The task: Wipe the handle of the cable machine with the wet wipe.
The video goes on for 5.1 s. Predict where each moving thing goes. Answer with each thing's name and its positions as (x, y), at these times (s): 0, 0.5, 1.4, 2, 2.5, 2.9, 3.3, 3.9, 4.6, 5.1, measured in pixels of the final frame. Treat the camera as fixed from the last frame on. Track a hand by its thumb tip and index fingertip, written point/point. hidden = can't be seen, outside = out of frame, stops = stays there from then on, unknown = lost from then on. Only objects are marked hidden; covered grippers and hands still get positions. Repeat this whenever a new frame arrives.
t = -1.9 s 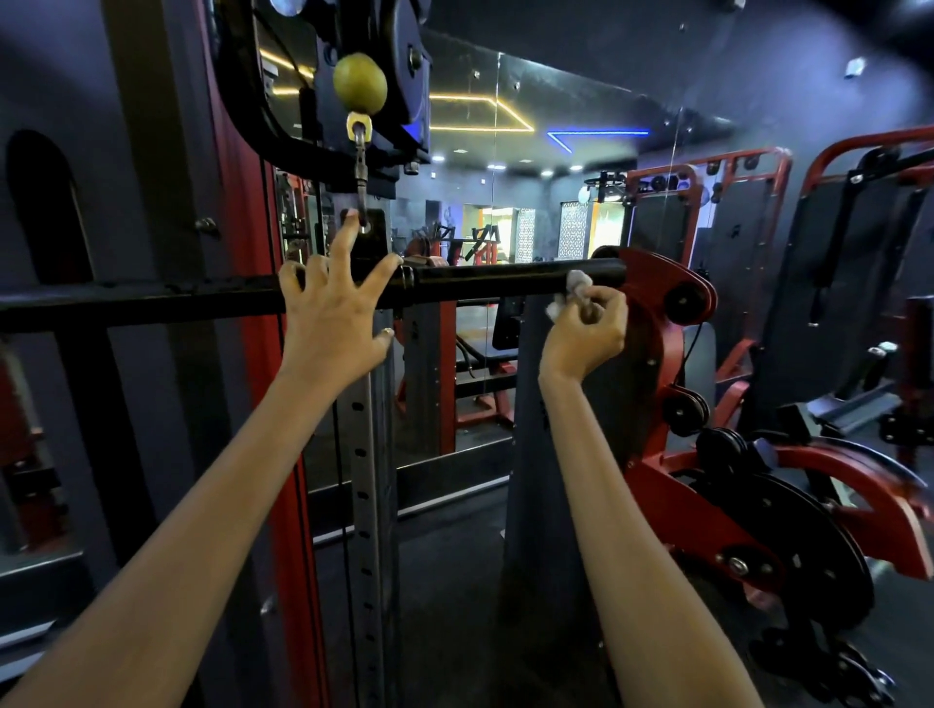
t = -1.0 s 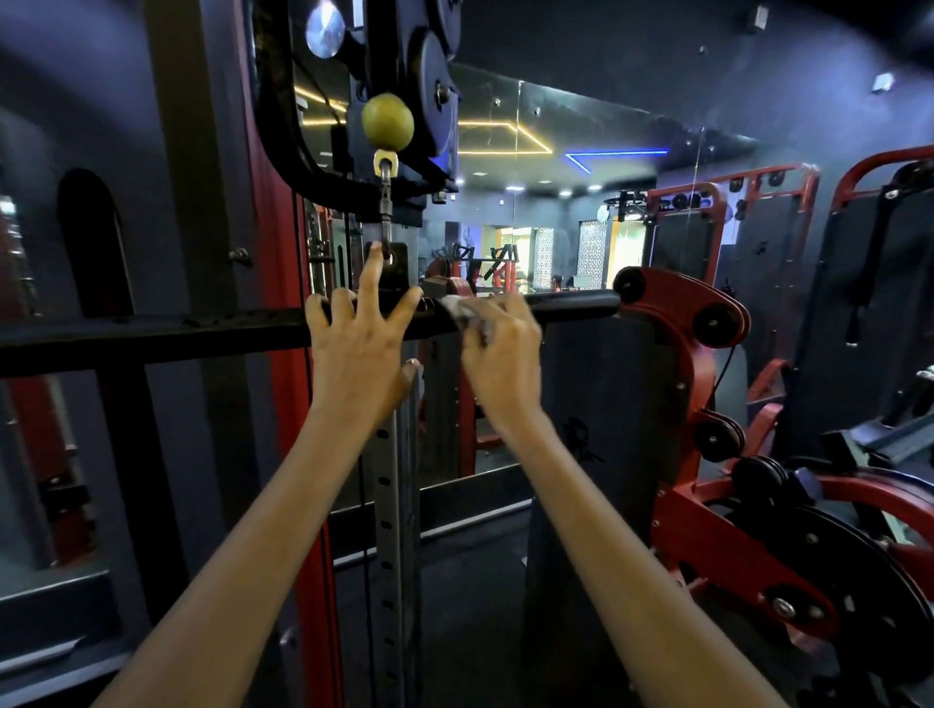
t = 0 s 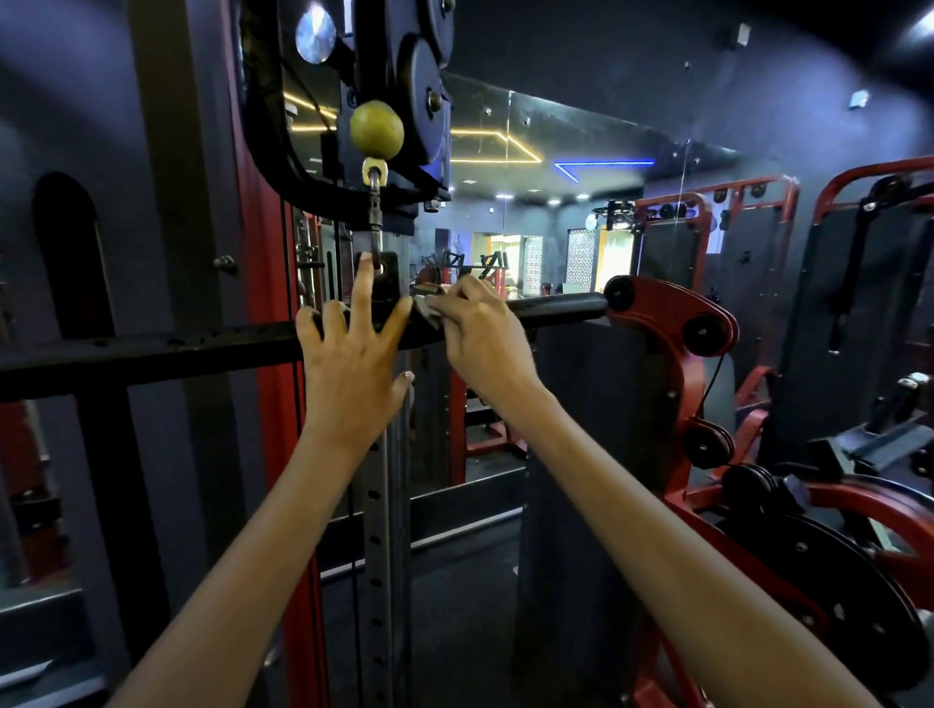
black straight bar cable handle: (382, 328) (379, 331) (378, 331) (381, 332) (385, 331) (385, 332) (385, 332) (382, 332) (402, 334) (403, 332)
white wet wipe: (428, 307) (441, 314) (567, 297) (544, 306) (551, 314) (605, 313) (566, 296) (431, 305) (617, 311) (539, 318)
left hand: (403, 376)/(394, 293) (403, 373)/(388, 295) (411, 370)/(388, 297) (407, 367)/(390, 297) (410, 365)/(391, 296) (416, 366)/(395, 299) (415, 353)/(390, 295) (411, 353)/(400, 292) (426, 357)/(414, 297) (418, 378)/(415, 303)
right hand: (453, 317)/(436, 300) (465, 324)/(450, 310) (580, 299)/(568, 289) (564, 313)/(548, 301) (558, 327)/(554, 309) (621, 309)/(616, 305) (567, 295)/(567, 306) (444, 306)/(436, 295) (630, 313)/(619, 301) (544, 328)/(536, 309)

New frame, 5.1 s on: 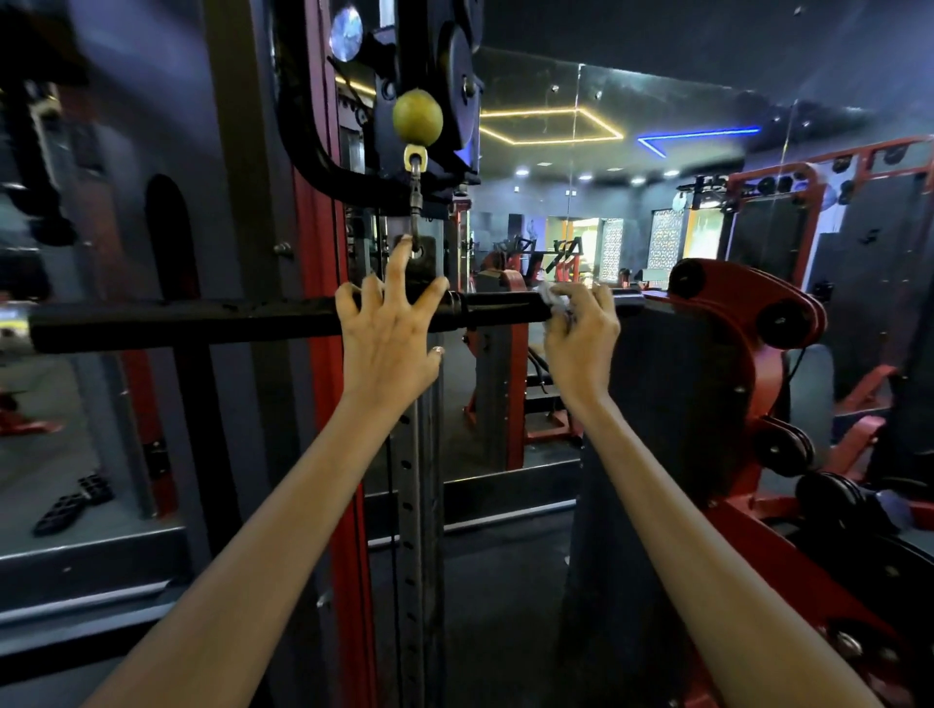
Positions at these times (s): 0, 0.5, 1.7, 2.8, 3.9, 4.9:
black straight bar cable handle: (417, 311) (414, 303) (351, 303) (362, 299) (324, 298) (300, 299)
white wet wipe: (555, 299) (498, 290) (388, 283) (368, 263) (316, 296) (271, 300)
left hand: (431, 355)/(428, 283) (350, 342)/(330, 263) (226, 337)/(216, 290) (234, 354)/(219, 308) (175, 346)/(162, 285) (105, 374)/(107, 318)
right hand: (560, 310)/(552, 290) (505, 304)/(496, 279) (405, 286)/(400, 270) (382, 269)/(375, 260) (349, 298)/(337, 278) (303, 308)/(296, 282)

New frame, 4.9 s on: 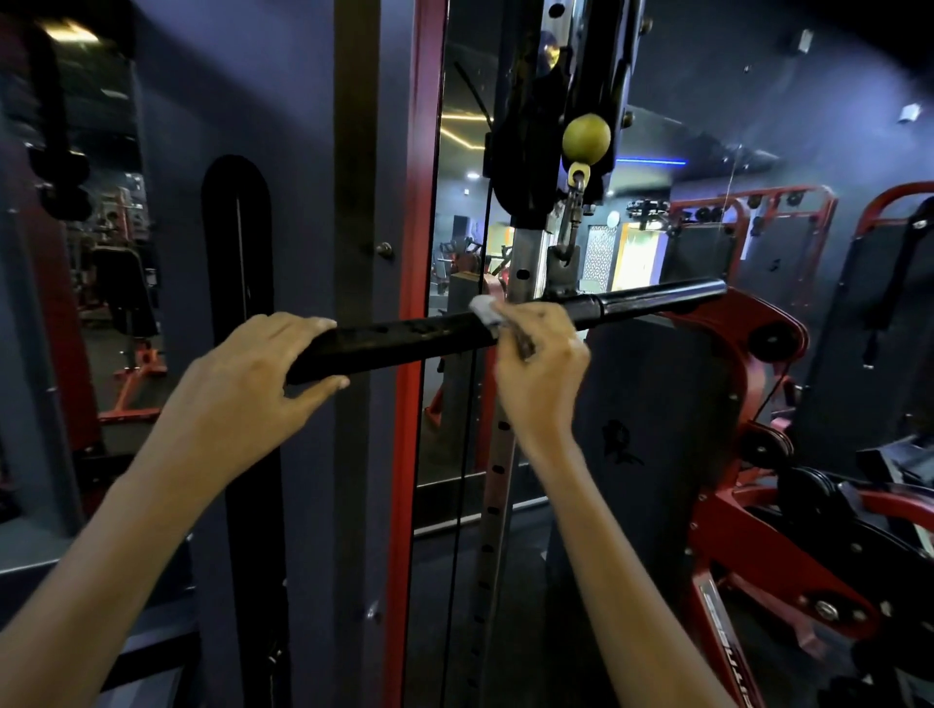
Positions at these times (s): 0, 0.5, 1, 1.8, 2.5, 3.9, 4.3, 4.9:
black straight bar cable handle: (555, 315) (551, 316) (526, 315) (519, 320) (531, 318) (501, 314) (491, 314) (492, 314)
white wet wipe: (487, 311) (529, 300) (472, 316) (442, 335) (448, 342) (340, 402) (310, 415) (407, 372)
left hand: (338, 385)/(330, 324) (327, 399)/(314, 339) (322, 410)/(309, 352) (323, 428)/(315, 365) (327, 444)/(316, 380) (334, 461)/(318, 386) (334, 457)/(297, 363) (324, 443)/(323, 388)
right hand: (524, 321)/(520, 296) (536, 304)/(529, 284) (501, 319)/(485, 297) (462, 346)/(438, 328) (475, 339)/(454, 329) (363, 419)/(331, 400) (324, 431)/(298, 418) (426, 383)/(418, 361)

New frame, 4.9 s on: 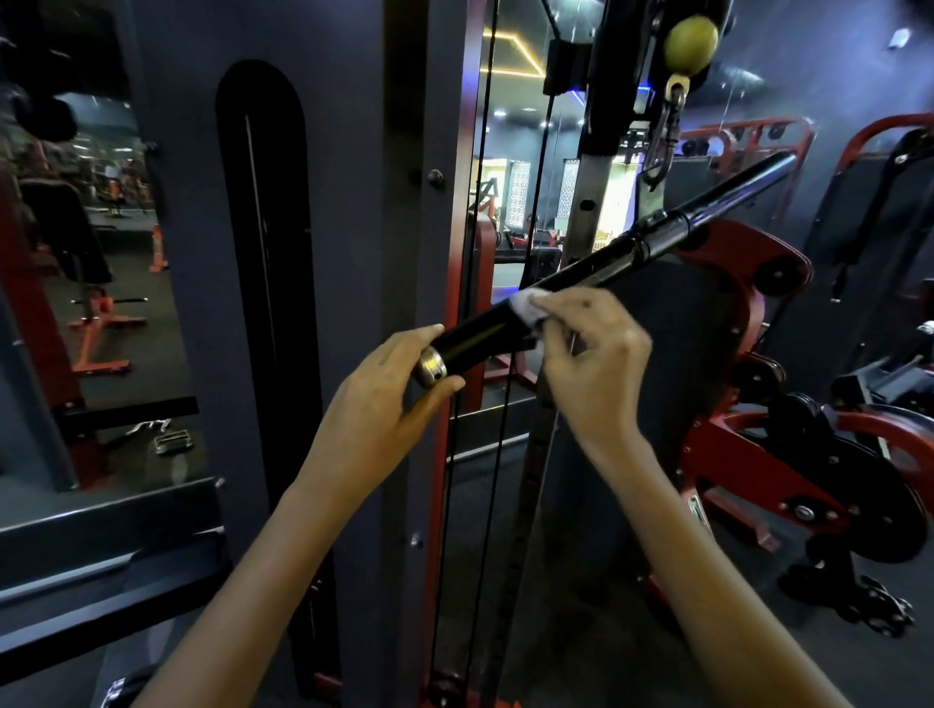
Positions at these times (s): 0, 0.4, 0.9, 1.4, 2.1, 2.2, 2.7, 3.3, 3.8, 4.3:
white wet wipe: (528, 305) (490, 337) (518, 338) (485, 365) (632, 272) (638, 267) (547, 311) (631, 236) (587, 256) (540, 300)
left hand: (461, 379)/(444, 323) (430, 347)/(440, 317) (421, 344)/(441, 325) (424, 345)/(441, 323) (454, 380)/(443, 324) (459, 384)/(447, 327) (452, 389)/(440, 335) (467, 391)/(444, 342) (468, 392)/(449, 346) (484, 407)/(432, 340)
right hand: (549, 317)/(542, 294) (506, 347)/(503, 318) (517, 349)/(521, 332) (486, 367)/(488, 359) (627, 261)/(644, 268) (638, 262)/(652, 263) (573, 295)/(576, 288) (642, 228)/(631, 223) (601, 245)/(588, 248) (554, 293)/(533, 302)

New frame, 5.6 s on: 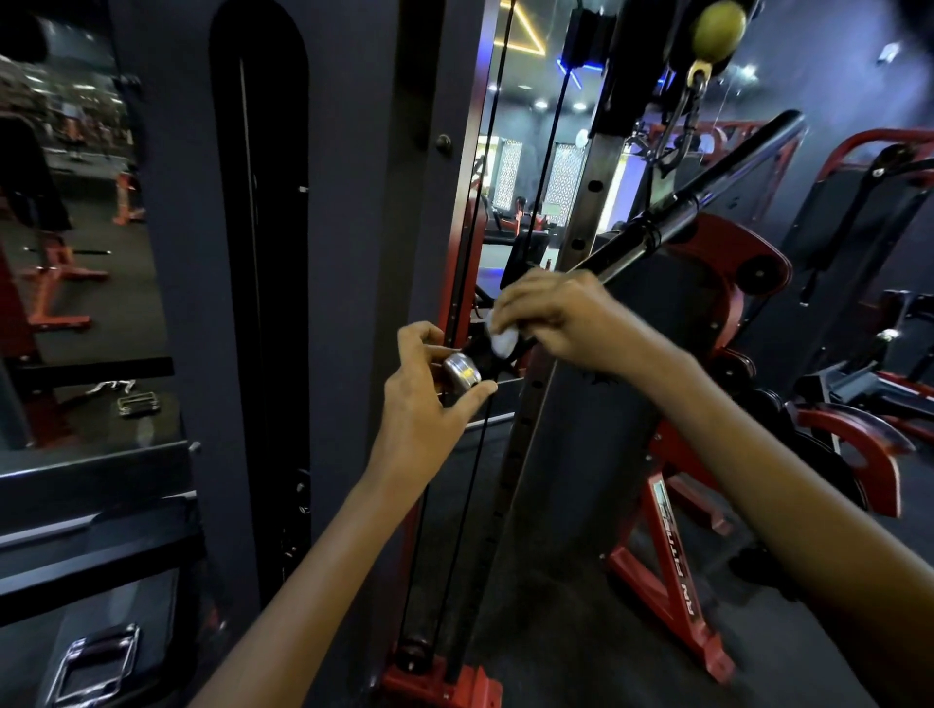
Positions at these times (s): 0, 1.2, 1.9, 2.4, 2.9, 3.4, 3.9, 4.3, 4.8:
black straight bar cable handle: (657, 226) (685, 228) (679, 235) (672, 233) (672, 229) (673, 229) (676, 227) (679, 230) (685, 233)
white wet wipe: (502, 337) (587, 265) (640, 237) (543, 305) (508, 341) (455, 361) (470, 346) (563, 274) (625, 228)
left hand: (495, 387)/(447, 336) (506, 389)/(498, 339) (510, 397)/(498, 347) (506, 394)/(485, 345) (499, 387)/(473, 352) (488, 389)/(451, 339) (491, 383)/(445, 331) (484, 375)/(458, 340) (481, 352)/(449, 320)
right hand: (528, 322)/(499, 323) (598, 254)/(592, 254) (641, 229)/(638, 233) (560, 302)/(538, 302) (528, 348)/(513, 335) (478, 369)/(450, 355) (516, 357)/(490, 340) (579, 281)/(554, 261) (640, 223)/(633, 211)

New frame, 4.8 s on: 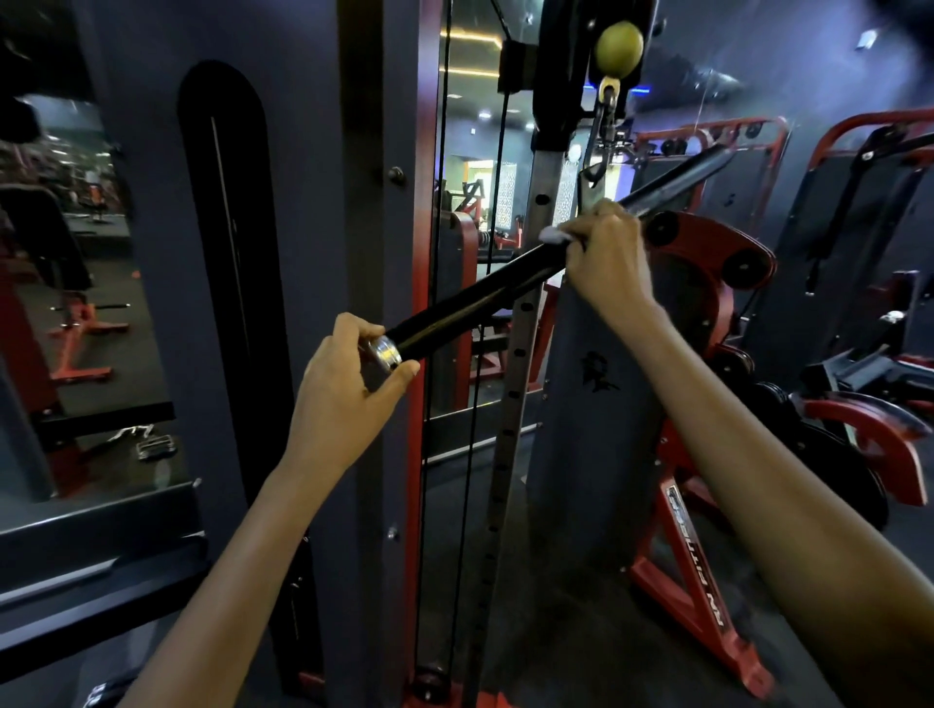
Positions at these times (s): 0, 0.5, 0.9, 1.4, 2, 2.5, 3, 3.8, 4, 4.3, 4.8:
black straight bar cable handle: (591, 236) (594, 239) (606, 239) (606, 243) (596, 245) (583, 246) (573, 242) (548, 241) (546, 240) (569, 239) (610, 239)
white wet wipe: (555, 236) (525, 239) (551, 251) (558, 270) (471, 281) (330, 293) (379, 271) (339, 270) (392, 256) (417, 245) (537, 235)
left hand: (415, 365)/(382, 337) (393, 318)/(358, 297) (373, 299)/(373, 290) (358, 267)/(360, 259) (320, 250)/(358, 257) (298, 234)/(347, 241) (311, 250)/(362, 250) (249, 231)/(357, 261) (257, 227)/(349, 260) (369, 270)/(351, 260) (488, 279)/(461, 215)
right hand: (566, 230)/(561, 220) (552, 240)/(537, 218) (570, 247)/(570, 245) (556, 263)/(556, 277) (474, 269)/(474, 293) (340, 307)/(337, 308) (414, 291)/(401, 249) (362, 277)/(350, 254) (423, 267)/(400, 242) (465, 254)/(441, 225) (559, 254)/(538, 223)

